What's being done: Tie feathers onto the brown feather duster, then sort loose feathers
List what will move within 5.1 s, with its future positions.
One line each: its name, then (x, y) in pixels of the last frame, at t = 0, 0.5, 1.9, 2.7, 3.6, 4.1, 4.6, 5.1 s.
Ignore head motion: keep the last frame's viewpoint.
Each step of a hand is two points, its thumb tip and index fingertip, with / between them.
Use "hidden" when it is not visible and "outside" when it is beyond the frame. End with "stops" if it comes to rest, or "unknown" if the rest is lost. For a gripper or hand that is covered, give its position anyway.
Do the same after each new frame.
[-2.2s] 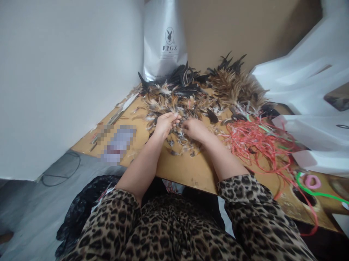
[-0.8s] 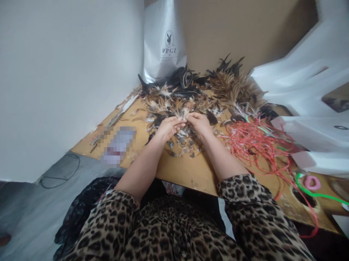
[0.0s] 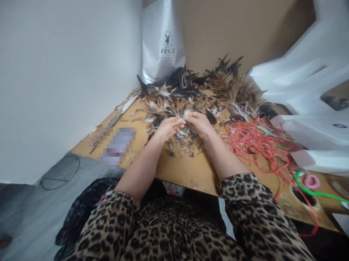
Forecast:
small bunch of brown and white feathers: (181, 113) (180, 113) (173, 111) (173, 110) (182, 115) stops
left hand: (183, 121)/(183, 121) (183, 119)/(182, 121) (176, 115)/(174, 116) (175, 114)/(175, 116) (185, 121)/(184, 122) (184, 121)/(183, 122) (183, 121)/(182, 121) (182, 120)/(182, 120)

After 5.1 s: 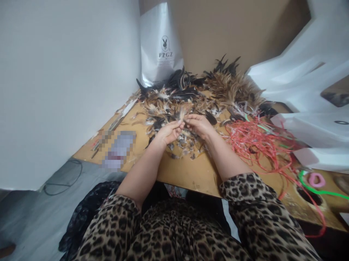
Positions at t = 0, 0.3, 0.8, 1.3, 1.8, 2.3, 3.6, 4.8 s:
right hand: (185, 121)/(184, 119) (185, 121)/(187, 121) (184, 119)/(188, 123) (185, 117)/(188, 116) (187, 114)/(187, 116) (189, 113)/(190, 115) (194, 109)/(196, 112) (184, 117)/(185, 118)

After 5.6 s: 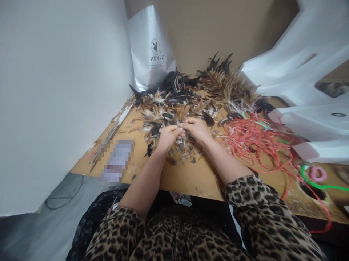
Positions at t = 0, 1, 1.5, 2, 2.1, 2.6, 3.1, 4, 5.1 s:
small bunch of brown and white feathers: (180, 117) (176, 119) (160, 114) (161, 115) (163, 116) (175, 121) (175, 121) (166, 120) (171, 121)
left hand: (183, 129)/(185, 131) (179, 125)/(180, 126) (163, 118)/(164, 119) (165, 120)/(166, 120) (167, 121)/(168, 121) (176, 127)/(177, 127) (177, 128)/(178, 129) (169, 124)/(170, 126) (173, 126)/(174, 127)
right hand: (180, 124)/(185, 127) (179, 128)/(179, 125) (182, 133)/(181, 134) (179, 134)/(180, 135) (179, 131)/(179, 133) (178, 125)/(180, 125) (178, 125)/(179, 127) (184, 137)/(184, 137) (186, 134)/(185, 134)

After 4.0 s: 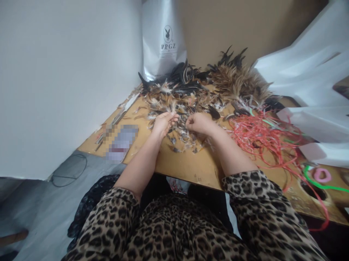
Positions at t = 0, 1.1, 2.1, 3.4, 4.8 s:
small bunch of brown and white feathers: (172, 108) (177, 109) (183, 113) (172, 107) (181, 107)
left hand: (175, 112)/(175, 114) (179, 114)/(179, 115) (184, 119)/(184, 119) (176, 111)/(175, 115) (182, 115)/(181, 119)
right hand: (189, 126)/(188, 127) (190, 123)/(189, 124) (192, 124)/(189, 124) (188, 108)/(189, 111) (184, 113)/(185, 115)

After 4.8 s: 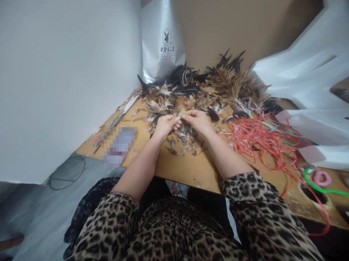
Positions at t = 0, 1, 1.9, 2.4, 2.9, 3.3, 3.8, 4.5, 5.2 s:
small bunch of brown and white feathers: (180, 109) (171, 109) (180, 113) stops
left hand: (181, 117)/(180, 122) (174, 113)/(173, 116) (180, 120)/(182, 120) (178, 119)/(178, 118) (181, 120)/(182, 121) (181, 119)/(180, 122) (177, 118)/(179, 118) (180, 117)/(178, 119) (182, 119)/(183, 120)
right hand: (183, 116)/(184, 118) (187, 124)/(186, 124) (185, 115)/(187, 116) (182, 117)/(184, 117) (182, 116)/(187, 117) (184, 115)/(187, 117) (188, 111)/(192, 111) (178, 118)/(180, 120) (182, 116)/(185, 117)

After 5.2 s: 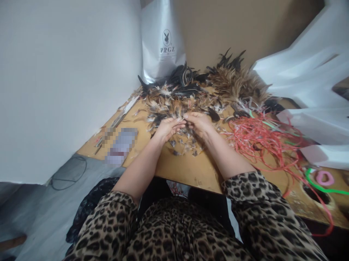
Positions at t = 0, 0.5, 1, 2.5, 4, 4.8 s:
right hand: (182, 116)/(186, 117) (182, 115)/(187, 119) (183, 116)/(185, 118) (190, 109)/(190, 112) (195, 118)/(196, 119) (188, 116)/(190, 117)

